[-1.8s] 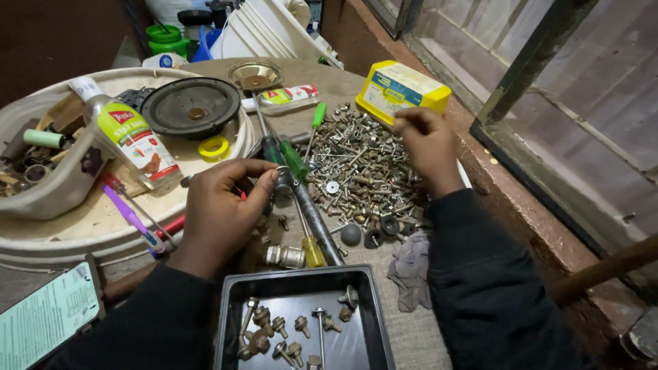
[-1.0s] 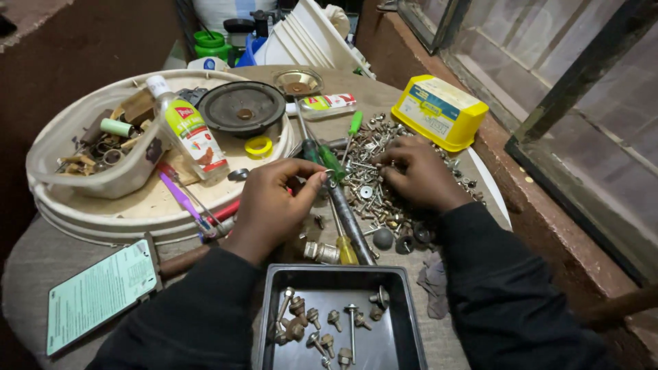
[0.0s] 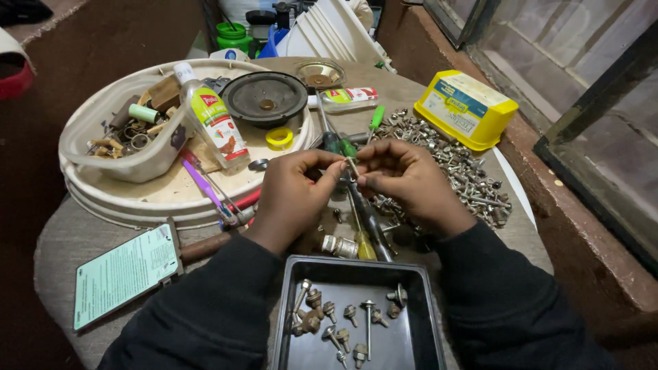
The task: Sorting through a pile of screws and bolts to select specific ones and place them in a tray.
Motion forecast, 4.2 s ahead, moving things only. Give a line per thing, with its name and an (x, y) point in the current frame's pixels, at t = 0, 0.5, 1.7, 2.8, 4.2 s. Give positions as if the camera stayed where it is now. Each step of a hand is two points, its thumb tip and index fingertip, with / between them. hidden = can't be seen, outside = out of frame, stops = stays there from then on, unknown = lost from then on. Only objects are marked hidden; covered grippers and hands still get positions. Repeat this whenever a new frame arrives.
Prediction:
left hand: (340, 163)/(344, 158) (338, 170)/(342, 163) (354, 171)/(355, 154) (350, 172)/(352, 167) (339, 170)/(343, 163)
right hand: (359, 181)/(360, 155) (358, 180)/(357, 158) (360, 170)/(361, 153) (357, 171)/(351, 156) (427, 154)/(427, 139)

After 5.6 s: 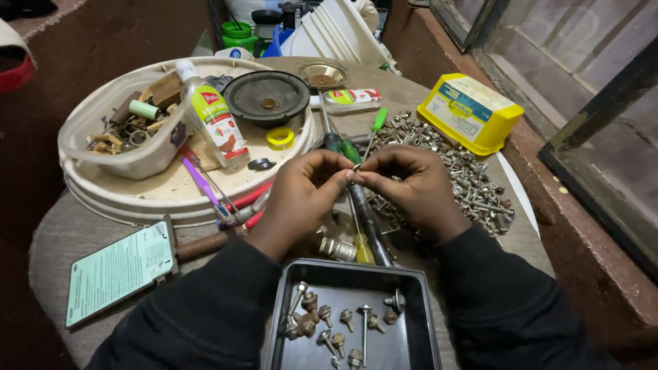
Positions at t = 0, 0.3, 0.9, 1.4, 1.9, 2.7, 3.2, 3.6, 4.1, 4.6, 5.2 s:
small metal washer: (357, 168) (360, 169) (362, 169) (363, 170) (359, 171) (354, 182) (360, 187) stops
left hand: (352, 174)/(353, 165) (362, 181)/(362, 162) (353, 176)/(357, 165) (361, 180)/(362, 164) (354, 176)/(358, 163) (349, 181)/(355, 171) (356, 189)/(364, 179) stops
right hand: (352, 177)/(359, 163) (357, 175)/(362, 161) (363, 181)/(369, 167) (366, 177)/(367, 164) (410, 141)/(410, 138) (422, 164)/(421, 160) (423, 225)/(430, 225) (417, 216)/(420, 215) (425, 175)/(423, 172) (449, 164)/(456, 151) (426, 177)/(419, 165)

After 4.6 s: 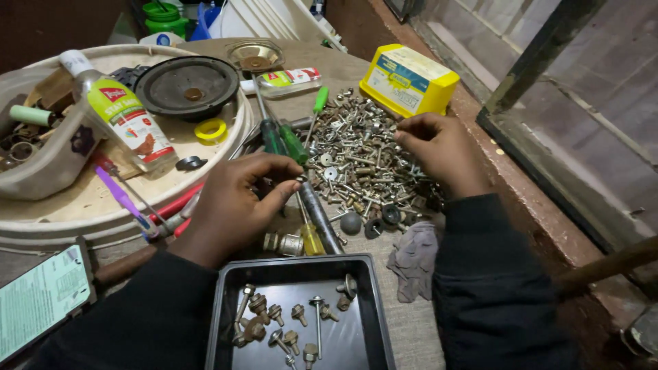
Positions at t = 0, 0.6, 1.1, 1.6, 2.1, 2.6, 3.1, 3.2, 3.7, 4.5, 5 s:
small metal washer: (301, 179) (301, 178) (291, 159) (289, 156) (297, 164) (295, 162) (301, 158) hidden hidden hidden hidden
thin silver screw: hidden hidden (302, 165) (292, 153) (293, 165) (292, 164) (293, 158) (291, 152) (280, 147) stops
left hand: (296, 184)/(302, 172) (295, 179)/(301, 169) (288, 167)/(290, 149) (286, 162)/(283, 140) (288, 174)/(287, 157) (297, 170)/(293, 155) (287, 161)/(285, 150) (285, 158)/(283, 146) (273, 150)/(270, 139) stops
right hand: (393, 138)/(398, 125) (368, 156)/(360, 144) (339, 151)/(337, 141) (303, 153)/(297, 134) (301, 168)/(303, 157) (301, 159)/(303, 159) (309, 163)/(308, 145) (314, 156)/(316, 135) (360, 139)/(358, 127) (335, 149)/(338, 139) (357, 120)/(356, 115)

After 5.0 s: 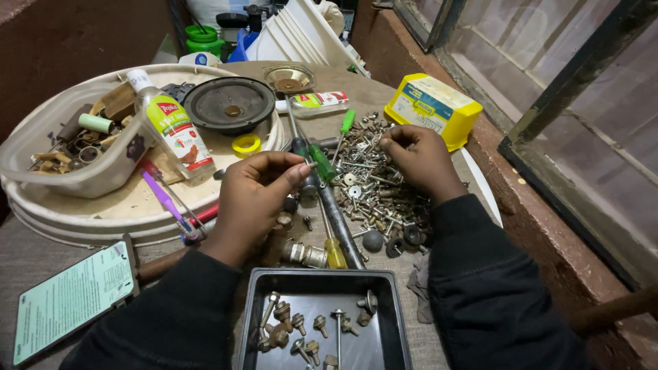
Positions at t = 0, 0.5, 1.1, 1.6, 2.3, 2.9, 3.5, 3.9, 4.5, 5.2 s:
thin silver screw: (311, 164) (311, 165) (329, 198) hidden hidden hidden hidden hidden hidden hidden
short tarnished hex bolt: hidden hidden hidden (354, 186) (331, 162) (327, 170) (327, 173) (326, 175) (329, 178) (320, 170)
left hand: (308, 167)/(301, 160) (311, 167)/(304, 160) (325, 198)/(324, 188) (319, 223)/(316, 220) (316, 180)/(319, 155) (321, 176)/(319, 161) (321, 178)/(322, 161) (320, 179)/(324, 169) (324, 182)/(330, 175) (313, 173)/(318, 159)
right hand: (384, 143)/(383, 139) (390, 144)/(390, 140) (385, 178)/(386, 168) (354, 195)/(346, 185) (336, 168)/(327, 147) (331, 177)/(324, 160) (332, 178)/(333, 160) (326, 180)/(325, 167) (338, 168)/(330, 189) (329, 167)/(321, 171)

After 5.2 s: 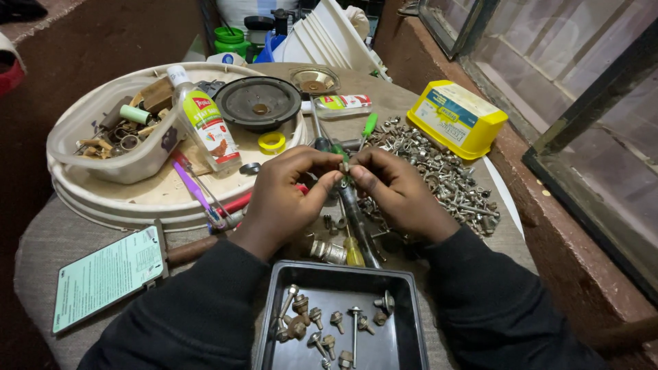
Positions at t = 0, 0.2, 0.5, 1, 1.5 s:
left hand: (339, 171)/(345, 158) (340, 171)/(347, 160) (344, 176)/(348, 163) (342, 177)/(346, 159) (343, 182)/(344, 172)
right hand: (354, 166)/(345, 170) (354, 171)/(345, 169) (352, 175)/(350, 167) (352, 178)/(347, 172) (347, 182)/(349, 176)

